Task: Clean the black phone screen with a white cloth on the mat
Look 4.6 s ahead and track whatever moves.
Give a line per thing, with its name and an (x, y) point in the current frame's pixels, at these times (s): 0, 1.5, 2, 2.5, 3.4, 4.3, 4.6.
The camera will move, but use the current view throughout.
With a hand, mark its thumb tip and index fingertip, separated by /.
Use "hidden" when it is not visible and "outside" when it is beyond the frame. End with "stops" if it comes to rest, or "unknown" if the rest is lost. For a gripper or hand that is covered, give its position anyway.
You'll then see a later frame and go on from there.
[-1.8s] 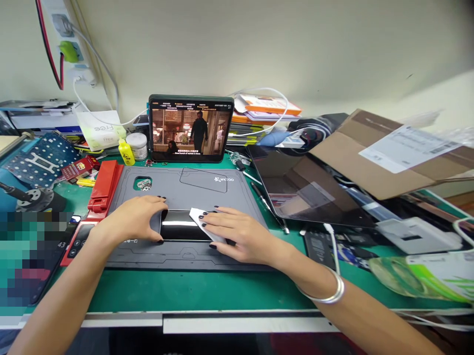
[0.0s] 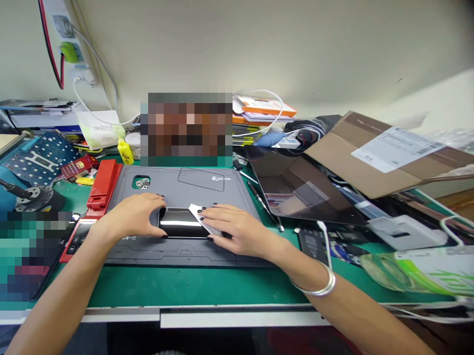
white cleaning cloth: (202, 217) (205, 214) (206, 214) (206, 213) (204, 213) (194, 225) (207, 215)
right hand: (210, 234)/(200, 226) (214, 231)/(203, 222) (215, 230)/(203, 220) (215, 230)/(203, 222) (213, 229)/(203, 222) (207, 245)/(195, 234) (212, 232)/(206, 231)

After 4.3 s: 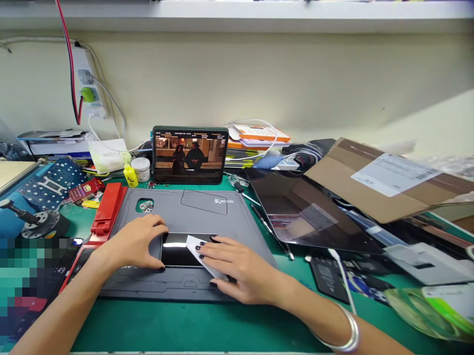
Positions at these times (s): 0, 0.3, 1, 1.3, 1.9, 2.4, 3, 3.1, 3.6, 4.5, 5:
white cleaning cloth: (200, 252) (213, 242) (215, 241) (211, 238) (208, 250) (201, 251) (204, 246) (209, 241) (208, 244) (179, 256) (170, 252)
right hand: (214, 276)/(201, 262) (219, 262)/(212, 259) (220, 258)/(215, 256) (218, 257)/(210, 251) (217, 269)/(210, 266) (216, 275)/(204, 266) (216, 270)/(205, 259) (217, 264)/(209, 255) (214, 276)/(204, 258) (188, 296)/(177, 263) (175, 298)/(166, 260)

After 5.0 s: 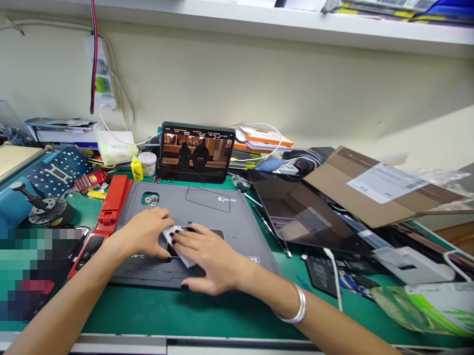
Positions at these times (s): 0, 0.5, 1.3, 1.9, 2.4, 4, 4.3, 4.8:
white cleaning cloth: (176, 243) (173, 247) (175, 251) (182, 249) (197, 237) hidden (244, 255) (240, 234)
right hand: (181, 285)/(171, 251) (181, 275)/(172, 253) (182, 278)/(174, 255) (188, 279)/(180, 250) (191, 275)/(186, 249) unknown

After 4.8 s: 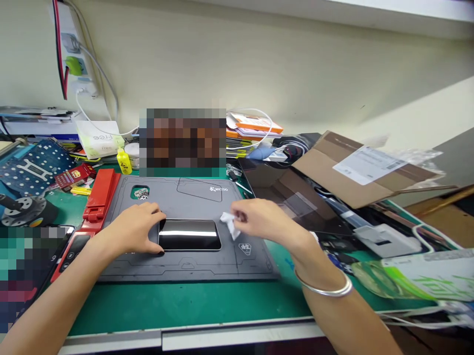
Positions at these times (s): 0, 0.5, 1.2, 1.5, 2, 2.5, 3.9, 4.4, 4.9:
white cleaning cloth: (231, 224) (235, 216) (240, 206) stops
clear glass screen protector: (199, 189) (199, 189) (200, 189) (202, 184) (194, 221) (191, 229) (191, 234) stops
left hand: (158, 249)/(163, 222) (157, 247)/(162, 220) (158, 247)/(162, 220) (158, 248)/(163, 220) (166, 245)/(167, 206) (167, 248)/(171, 214) (163, 248)/(165, 226) stops
right hand: (242, 219)/(240, 222) (216, 205)/(210, 188) (211, 195)/(205, 186) (213, 192)/(209, 178) (214, 233)/(207, 217) (213, 242)/(204, 229) (210, 247)/(200, 234) stops

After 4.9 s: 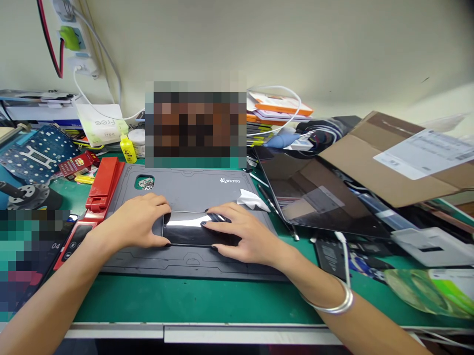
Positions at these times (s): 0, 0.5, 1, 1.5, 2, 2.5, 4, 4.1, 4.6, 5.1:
left hand: (165, 240)/(167, 220) (165, 240)/(166, 216) (166, 244)/(168, 219) (163, 248)/(169, 220) (168, 242)/(170, 221) (168, 240)/(170, 221) (182, 240)/(181, 220) stops

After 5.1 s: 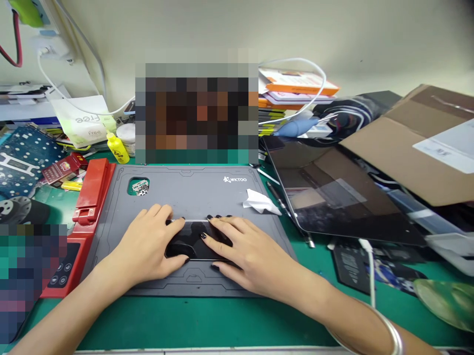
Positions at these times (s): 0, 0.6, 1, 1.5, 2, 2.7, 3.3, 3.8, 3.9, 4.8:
left hand: (183, 254)/(181, 228) (178, 253)/(179, 225) (164, 250)/(170, 223) (162, 252)/(167, 224) (162, 254)/(167, 230) (157, 253)/(164, 228) (155, 252)/(169, 218) (156, 254)/(171, 222) (157, 255)/(170, 224) (155, 255)/(166, 226)
right hand: (215, 257)/(204, 240) (237, 252)/(224, 246) (244, 243)/(237, 238) (232, 252)/(223, 230) (233, 258)/(229, 229) (238, 257)/(232, 234) (239, 262)/(232, 234) (237, 260)/(230, 234) (237, 260)/(230, 233) (231, 243)/(226, 231)

